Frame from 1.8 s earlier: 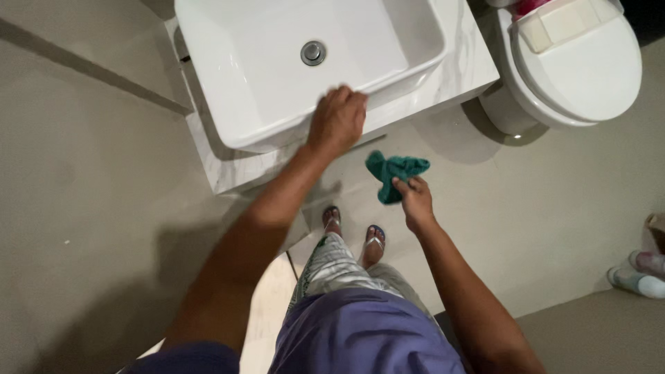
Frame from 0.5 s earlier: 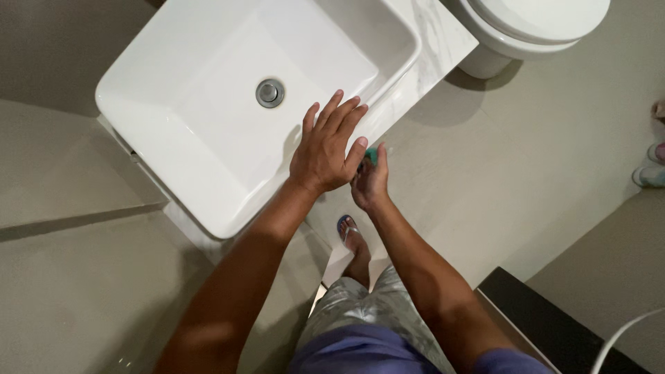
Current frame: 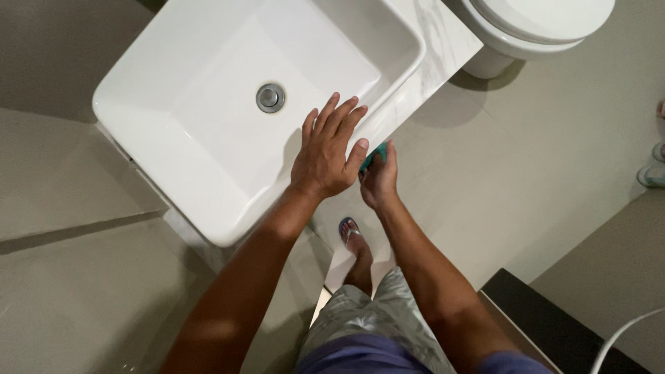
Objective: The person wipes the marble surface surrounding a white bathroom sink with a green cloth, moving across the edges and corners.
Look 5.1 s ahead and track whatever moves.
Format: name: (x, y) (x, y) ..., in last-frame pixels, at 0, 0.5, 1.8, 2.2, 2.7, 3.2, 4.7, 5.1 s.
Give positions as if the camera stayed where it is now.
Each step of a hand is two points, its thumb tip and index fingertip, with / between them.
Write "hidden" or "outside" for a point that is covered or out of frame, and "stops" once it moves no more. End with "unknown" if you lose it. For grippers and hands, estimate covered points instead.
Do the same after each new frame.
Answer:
green cloth: (375, 156) (375, 162) (387, 162) (367, 162) (367, 165) (381, 150) (369, 172) (331, 201)
left hand: (360, 141)/(360, 110) (364, 144)/(363, 111) (375, 148)/(369, 109) (354, 161)/(350, 122) (359, 172)/(350, 129) (365, 169)/(356, 126) (418, 106)/(420, 75) (389, 131)/(394, 103)
right hand: (394, 143)/(364, 139) (388, 148)/(357, 148) (378, 160)/(351, 152) (377, 154)/(349, 151) (386, 155)/(358, 152) (400, 135)/(371, 137) (345, 175)/(324, 179) (351, 173)/(334, 173)

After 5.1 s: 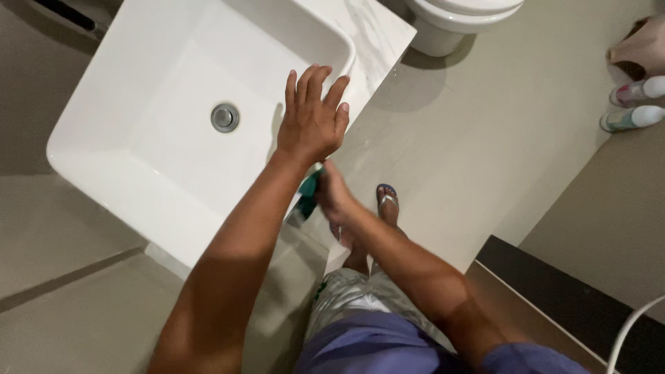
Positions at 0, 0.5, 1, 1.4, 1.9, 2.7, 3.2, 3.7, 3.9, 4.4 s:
green cloth: (309, 190) (364, 129) (316, 198) (335, 160) (316, 189) (326, 181) (337, 174) (330, 181) (329, 181) (314, 204)
left hand: (345, 108)/(344, 79) (342, 112)/(338, 83) (343, 105)/(342, 79) (340, 104)/(336, 80) (341, 103)/(335, 69) (343, 101)/(338, 66) (344, 105)/(339, 71) (344, 102)/(339, 68) (344, 101)/(339, 67) (346, 105)/(342, 72)
right hand: (323, 158)/(308, 162) (338, 137)/(327, 134) (288, 197)/(283, 198) (349, 116)/(330, 131) (325, 163)/(317, 170) (333, 165)/(310, 173) (331, 167)/(300, 181) (332, 155)/(317, 171) (323, 177)/(296, 185) (315, 187)/(286, 198)

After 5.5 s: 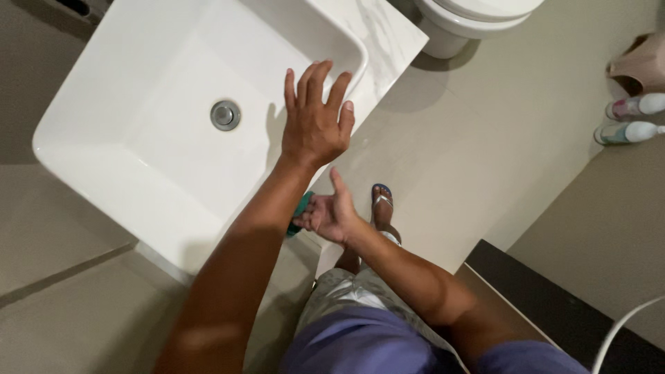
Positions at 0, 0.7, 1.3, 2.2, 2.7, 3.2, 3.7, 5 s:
green cloth: (301, 211) (382, 107) (392, 88) (415, 64) (387, 70) (398, 74) (434, 48) (405, 69)
left hand: (348, 105)/(345, 73) (342, 106)/(338, 77) (342, 107)/(338, 75) (342, 105)/(338, 71) (339, 104)/(336, 73) (348, 106)/(343, 76) (349, 106)/(341, 79) (374, 74)/(365, 56)
right hand: (335, 165)/(289, 200) (401, 97)/(374, 99) (417, 67)/(382, 71) (389, 90)/(370, 81) (388, 96)/(385, 69) (392, 108)/(381, 79) (451, 18)/(440, 6) (421, 84)/(408, 73)

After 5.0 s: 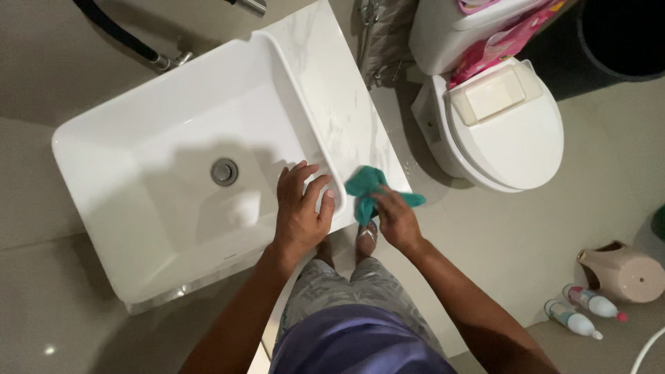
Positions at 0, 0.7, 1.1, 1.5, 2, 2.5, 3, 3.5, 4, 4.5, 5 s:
green cloth: (370, 190) (346, 185) (368, 168) (351, 157) (334, 113) (348, 146) (357, 156) (361, 174) (374, 174) (373, 170) (362, 189)
left hand: (330, 193)/(328, 177) (332, 189)/(329, 172) (331, 190)/(327, 175) (334, 190)/(331, 175) (336, 189)/(332, 175) (332, 188)/(329, 173) (332, 188)/(329, 172) (347, 192)/(350, 171) (348, 179)/(348, 166) (335, 176)/(340, 156) (331, 178)/(336, 149)
right hand: (378, 207)/(371, 194) (348, 193)/(343, 172) (357, 206)/(362, 181) (350, 191)/(347, 171) (338, 133)/(330, 115) (356, 175)/(350, 156) (366, 183)/(361, 163) (362, 201)/(361, 180) (366, 196)/(372, 177) (362, 188)/(370, 169) (359, 219)/(359, 197)

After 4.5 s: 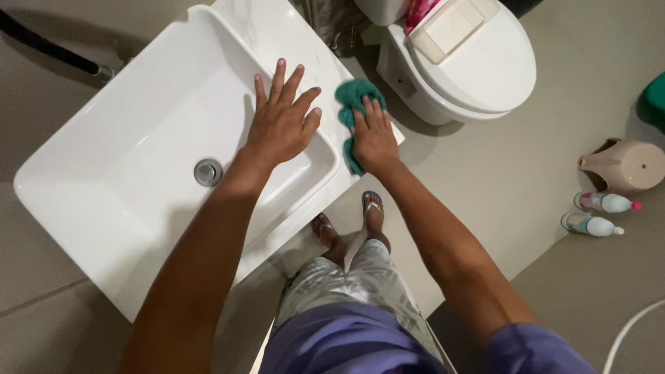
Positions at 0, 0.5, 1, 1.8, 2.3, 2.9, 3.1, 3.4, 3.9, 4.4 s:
green cloth: (356, 108) (350, 129) (359, 101) (340, 113) (359, 134) (353, 128) (347, 76) (336, 99) (327, 89) (364, 118)
left hand: (318, 113)/(317, 93) (315, 116)/(312, 87) (307, 92)/(289, 60) (304, 89)/(283, 54) (311, 93)/(290, 55) (310, 93)/(289, 57) (313, 90)/(292, 54) (315, 91)/(294, 54) (316, 96)/(294, 59) (275, 74)/(274, 41)
right hand: (351, 129)/(353, 108) (357, 160)/(350, 138) (362, 131)/(356, 109) (351, 140)/(341, 122) (375, 162)/(366, 145) (365, 149)/(355, 132) (351, 100)/(347, 78) (351, 123)/(338, 106) (336, 109)/(326, 92) (372, 148)/(362, 125)

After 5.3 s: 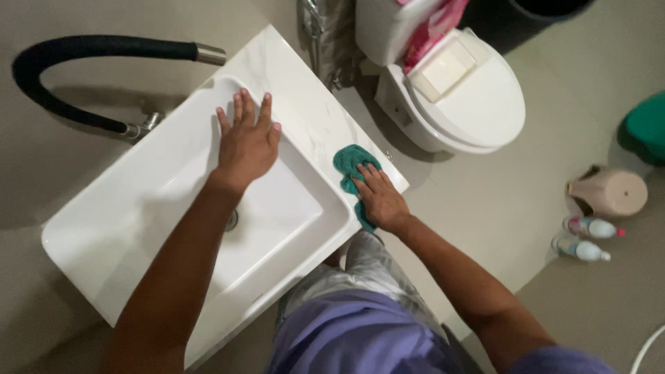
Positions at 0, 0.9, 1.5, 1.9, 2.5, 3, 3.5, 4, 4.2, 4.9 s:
green cloth: (355, 169) (291, 117) (340, 187) (358, 186) (391, 175) (400, 180) (366, 184) (357, 181) (354, 173) (365, 164)
left hand: (277, 126)/(266, 96) (262, 140)/(250, 111) (270, 140)/(256, 110) (278, 133)/(262, 105) (280, 135)/(263, 107) (281, 134)/(264, 107) (283, 133)/(266, 105) (284, 131)/(267, 102) (285, 130)/(269, 102) (288, 127)/(274, 97)
right hand: (361, 197)/(353, 176) (302, 140)/(291, 125) (358, 208)/(348, 193) (366, 212)/(361, 194) (389, 205)/(387, 184) (389, 216)/(397, 185) (367, 208)/(365, 190) (366, 212)/(360, 191) (365, 204)/(354, 184) (374, 193)/(361, 174)

